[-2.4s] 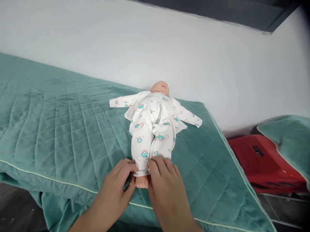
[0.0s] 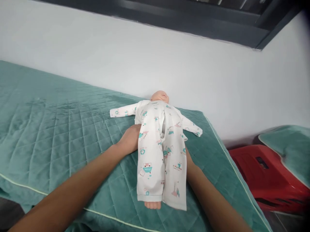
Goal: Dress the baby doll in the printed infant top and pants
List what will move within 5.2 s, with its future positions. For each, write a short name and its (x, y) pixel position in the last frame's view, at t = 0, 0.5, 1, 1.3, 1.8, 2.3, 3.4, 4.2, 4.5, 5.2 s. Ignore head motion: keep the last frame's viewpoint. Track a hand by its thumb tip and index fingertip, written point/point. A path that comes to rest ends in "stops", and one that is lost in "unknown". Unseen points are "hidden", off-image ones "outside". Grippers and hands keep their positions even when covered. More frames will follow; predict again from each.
white printed infant top: (157, 108) (157, 107) (157, 109) (156, 110) (156, 112) (155, 113) (155, 115) (153, 120) (156, 121) (155, 126)
white printed infant pants: (161, 151) (163, 154) (155, 154) (152, 156) stops
left hand: (147, 135)/(146, 135) (150, 145)/(151, 141) (142, 132)/(143, 135) (130, 138)/(128, 141) (123, 145)/(123, 145) (124, 134)/(122, 130) (124, 123)/(126, 122) (124, 120)/(128, 118) (144, 114)/(145, 115) (121, 209)/(127, 193)

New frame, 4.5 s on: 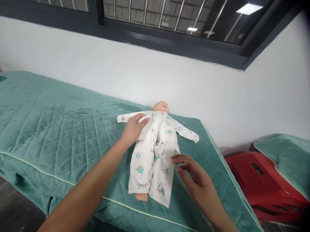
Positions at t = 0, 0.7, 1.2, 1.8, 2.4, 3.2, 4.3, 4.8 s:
white printed infant pants: (154, 160) (153, 160) (154, 158) (153, 161) (152, 170) stops
left hand: (150, 120)/(150, 120) (131, 196)/(136, 184) (129, 197)/(131, 200) (132, 206)/(137, 196) (146, 121)/(147, 118) (163, 112)/(164, 114) (162, 111)/(163, 112) (162, 112)/(163, 111)
right hand: (178, 168)/(173, 165) (160, 202)/(157, 192) (151, 194)/(145, 192) (163, 212)/(158, 196) (180, 144)/(179, 144) (165, 114)/(165, 116) (162, 113)/(163, 113) (162, 115)/(163, 112)

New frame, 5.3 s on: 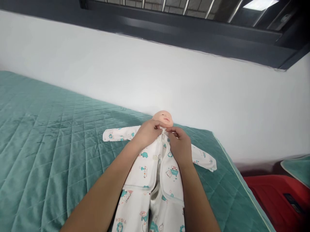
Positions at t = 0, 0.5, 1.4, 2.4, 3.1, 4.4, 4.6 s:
left hand: (160, 129)/(166, 128) (161, 128)/(164, 131) (163, 142)/(161, 145) (162, 146)/(159, 146) (160, 147)/(161, 139) (153, 149)/(157, 142) (153, 149)/(156, 143)
right hand: (171, 133)/(167, 131) (167, 138)/(167, 138) (165, 151)/(164, 148) (156, 156)/(160, 146) (155, 157)/(158, 146) (154, 157)/(158, 149) (155, 157)/(156, 151)

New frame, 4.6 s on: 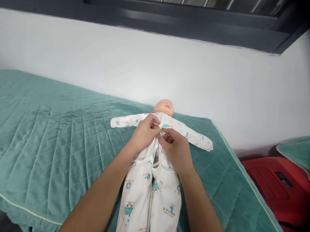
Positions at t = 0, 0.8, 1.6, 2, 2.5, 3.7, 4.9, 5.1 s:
left hand: (157, 129)/(159, 124) (159, 131)/(159, 132) (163, 141)/(162, 142) (162, 140)/(162, 140) (165, 142)/(159, 138) (160, 142)/(160, 136) (155, 145)/(157, 146) (155, 145)/(156, 146)
right hand: (159, 135)/(160, 131) (161, 141)/(165, 135) (162, 140)/(164, 143) (162, 142)/(164, 141) (160, 144)/(161, 140) (164, 139)/(164, 139) (161, 145)/(161, 142) (161, 145)/(160, 143)

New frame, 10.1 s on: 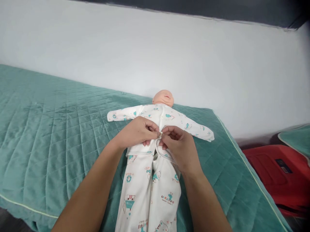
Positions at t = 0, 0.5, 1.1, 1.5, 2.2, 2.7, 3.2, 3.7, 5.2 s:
left hand: (156, 136)/(156, 141) (160, 134)/(160, 135) (161, 133)/(162, 136) (161, 132)/(161, 135) (162, 134)/(160, 133) (160, 134)/(160, 131) (163, 130)/(162, 132) (162, 132)/(163, 132) (158, 134)/(159, 134)

